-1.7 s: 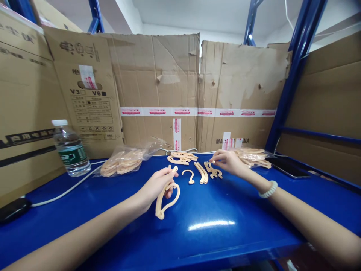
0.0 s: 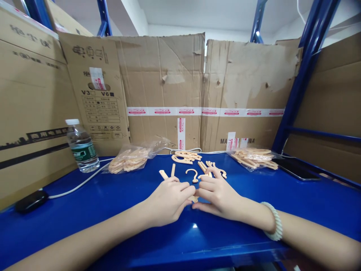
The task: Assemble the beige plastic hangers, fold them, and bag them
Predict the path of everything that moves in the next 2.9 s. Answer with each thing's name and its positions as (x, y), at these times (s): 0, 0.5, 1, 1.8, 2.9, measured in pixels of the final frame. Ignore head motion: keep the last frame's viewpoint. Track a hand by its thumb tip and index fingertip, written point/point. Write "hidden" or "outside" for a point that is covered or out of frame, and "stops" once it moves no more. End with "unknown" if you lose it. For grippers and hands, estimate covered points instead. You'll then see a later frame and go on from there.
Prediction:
beige curved hanger arm: (176, 190) (173, 172) (173, 176) stops
beige hanger hook: (201, 181) (206, 185) (191, 171) (195, 170) (195, 170)
left hand: (191, 199)/(189, 203) (183, 188)/(184, 194) (174, 183)/(175, 184) (179, 185)/(180, 182) (180, 182)/(180, 179)
right hand: (194, 205)/(199, 200) (194, 193)/(195, 193) (194, 182)/(191, 181) (222, 178)/(213, 169) (223, 174)/(216, 169)

